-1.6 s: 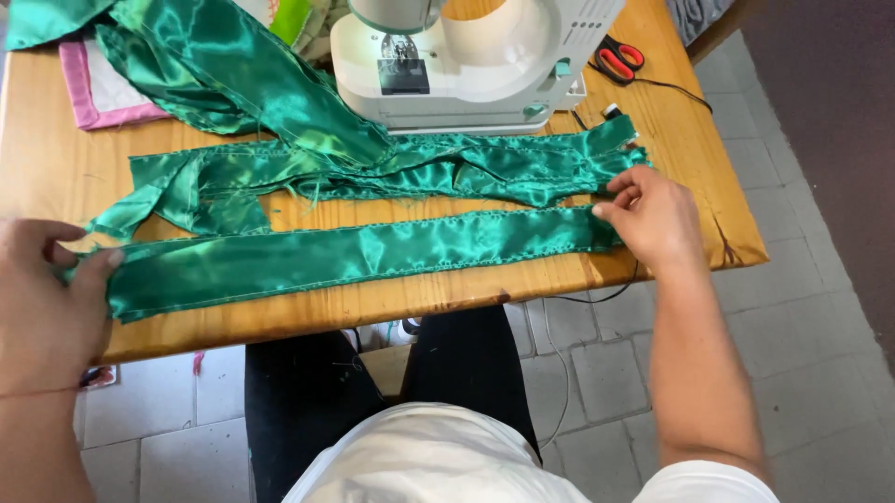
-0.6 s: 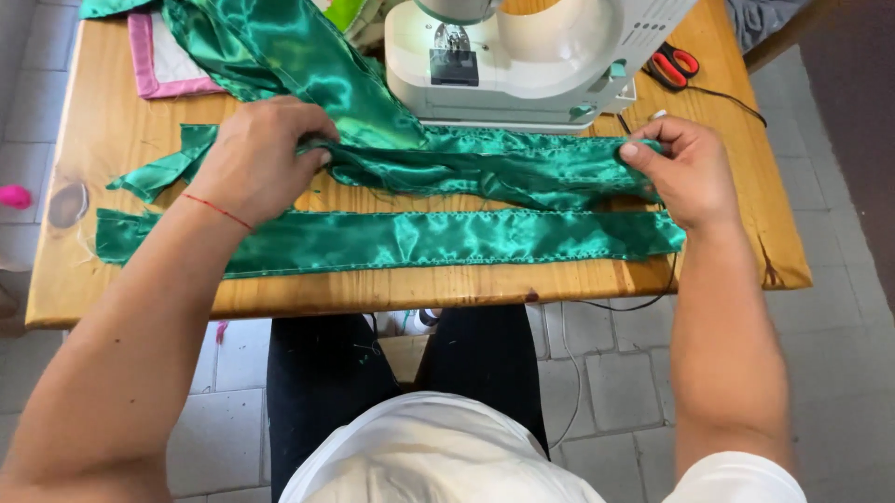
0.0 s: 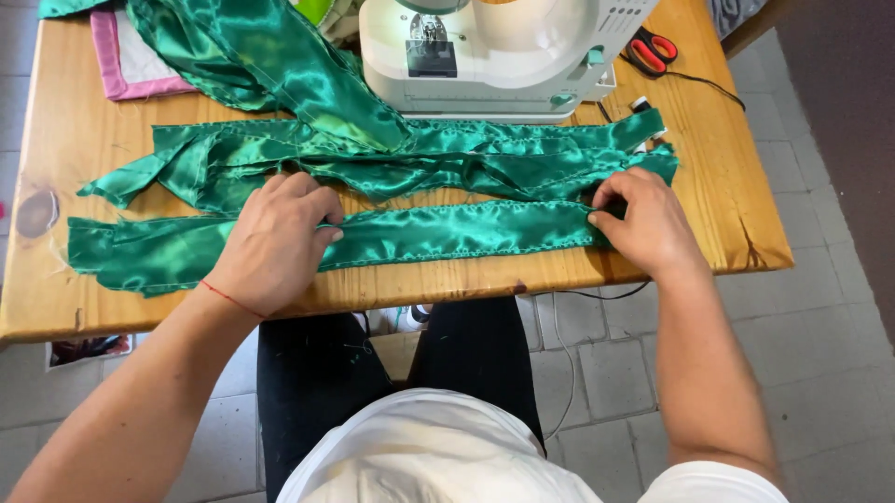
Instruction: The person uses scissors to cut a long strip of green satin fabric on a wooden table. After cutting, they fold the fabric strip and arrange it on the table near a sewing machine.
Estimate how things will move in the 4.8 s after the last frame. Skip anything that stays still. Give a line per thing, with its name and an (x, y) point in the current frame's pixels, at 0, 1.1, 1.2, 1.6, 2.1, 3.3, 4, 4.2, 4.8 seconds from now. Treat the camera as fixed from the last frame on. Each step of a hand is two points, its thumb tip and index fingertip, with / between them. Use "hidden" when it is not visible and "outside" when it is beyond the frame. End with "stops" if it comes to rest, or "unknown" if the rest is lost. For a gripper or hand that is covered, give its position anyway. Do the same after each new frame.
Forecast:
green satin strip: (392, 233) (406, 65) (411, 74) (419, 136) stops
green satin strip: hidden (414, 170) (414, 170) (417, 171) (426, 163) (397, 229) (397, 226) (395, 231) (372, 220)
left hand: (337, 233)/(334, 219) (154, 54)/(144, 29) (191, 57)/(183, 21) (319, 170)/(322, 159) (245, 164)/(253, 156) (147, 242)/(159, 244) (155, 215)/(177, 203) (126, 234)/(144, 200) (83, 232)/(38, 241)
right hand: (595, 221)/(599, 209) (670, 111)/(660, 94) (647, 109)/(631, 88) (534, 177)/(522, 155) (610, 151)/(608, 148) (630, 187)/(640, 189) (630, 200)/(642, 205) (634, 202)/(647, 205) (648, 194)/(662, 196)

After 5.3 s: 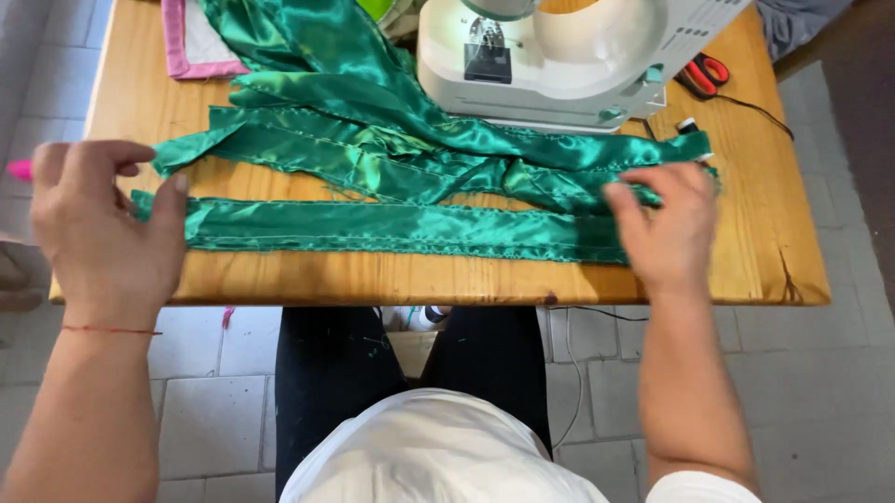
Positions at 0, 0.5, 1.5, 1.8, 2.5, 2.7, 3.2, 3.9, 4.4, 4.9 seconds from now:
narrow green satin strip: (468, 177) (535, 156) (419, 212) (414, 185) (444, 215) (447, 219) (535, 200) (573, 190) (674, 156) (686, 129)
left hand: (180, 185)/(150, 158) (548, 177)/(552, 154) (272, 188)/(268, 188) (238, 181)/(235, 177) (231, 210)/(220, 217) (221, 201)/(215, 213) (402, 190)/(409, 169) (347, 166)/(349, 160) (349, 144)/(353, 143) (360, 168)/(360, 169)
right hand: (610, 189)/(627, 178) (567, 160)/(571, 156) (558, 196)/(558, 188) (576, 186)/(576, 183) (638, 218)/(638, 211) (637, 217)/(637, 210) (716, 163)/(717, 158) (597, 232)/(592, 207) (741, 109)/(743, 99) (721, 129)/(712, 114)

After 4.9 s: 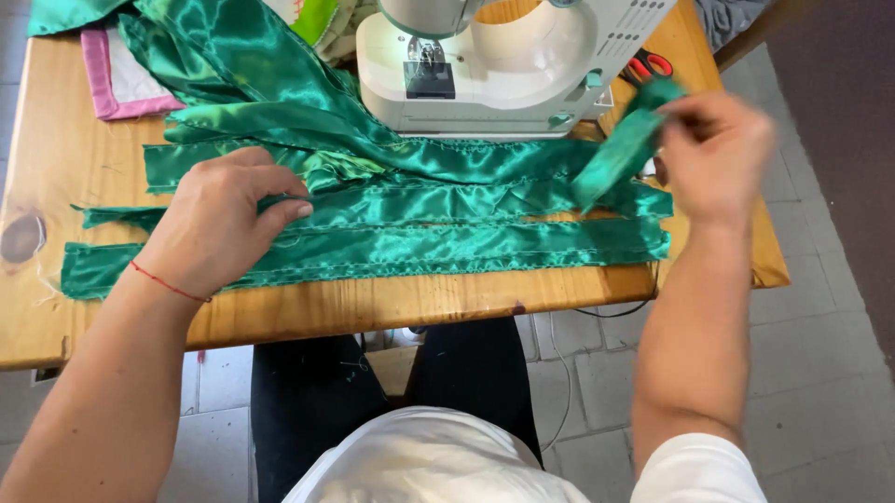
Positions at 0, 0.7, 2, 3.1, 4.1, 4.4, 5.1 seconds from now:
green satin strip: (413, 158) (413, 158) (413, 158) (424, 192) (694, 51) (634, 88) (619, 116)
narrow green satin strip: (629, 133) (624, 94) (624, 94) (624, 94) hidden hidden hidden
green satin strip: (385, 207) (409, 219) (386, 246) stops
green satin strip: hidden hidden hidden (509, 146) (509, 146) (509, 146) (394, 189)
left hand: (305, 203)/(305, 203) (372, 214)/(373, 212) (281, 177)/(272, 172) (223, 205)/(227, 202) (445, 187)/(462, 166) (382, 188)/(388, 165) (327, 181)/(316, 131)
right hand: (661, 132)/(651, 119) (409, 240)/(393, 191) (484, 186)/(475, 164) (594, 158)/(604, 124) (763, 8)/outside (656, 81)/(668, 33) (534, 152)/(535, 149)

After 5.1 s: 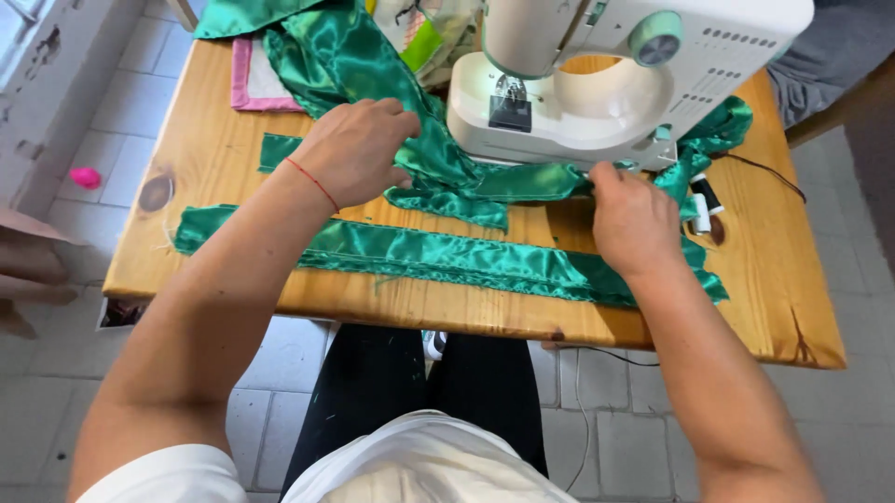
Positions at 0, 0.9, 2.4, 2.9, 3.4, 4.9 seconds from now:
green satin strip: (441, 253) (441, 253) hidden hidden hidden (455, 268)
green satin strip: (510, 182) (530, 145) (433, 261) (461, 259) (523, 244) (454, 269)
left hand: (408, 187)/(409, 143) (489, 185)/(511, 165) (246, 234)/(314, 189) (300, 257)/(295, 264) (274, 230)/(299, 217) (427, 280)/(444, 248)
right hand: (598, 191)/(600, 189) (724, 130)/(708, 119) (683, 305)/(644, 241) (703, 294)/(684, 280) (780, 239)/(749, 234) (476, 307)/(470, 229)

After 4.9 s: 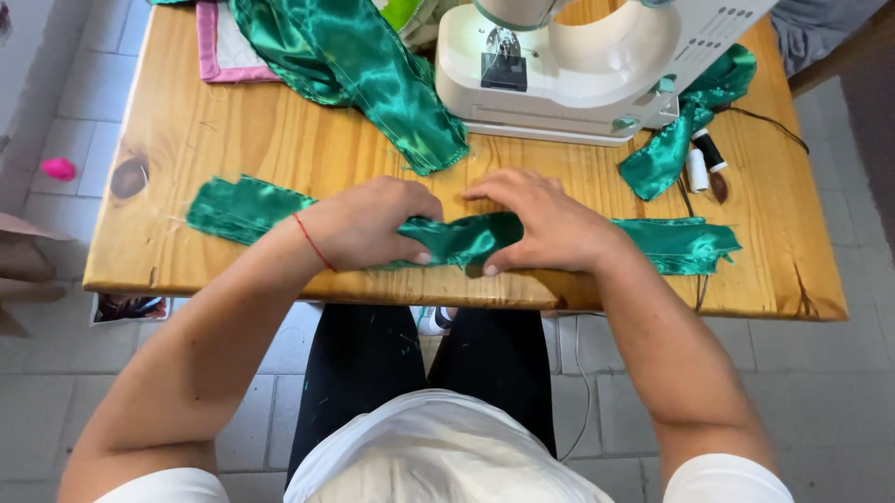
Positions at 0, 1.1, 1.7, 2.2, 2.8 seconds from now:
green satin strip: (454, 240) hidden (771, 201) stops
green satin strip: (454, 240) hidden (771, 201) stops
green satin strip: (454, 240) hidden (771, 201) stops
green satin strip: (454, 240) hidden (771, 201) stops
large green satin fabric: (350, 59) (306, 10) (286, 29) stops
white sewing machine: (573, 64) (573, 64) (573, 64) (592, 13) (576, 111)
left hand: (427, 254)/(442, 219) (385, 98)/(410, 84) (373, 63)/(409, 16) (427, 113)/(432, 18) (434, 186)/(413, 139)

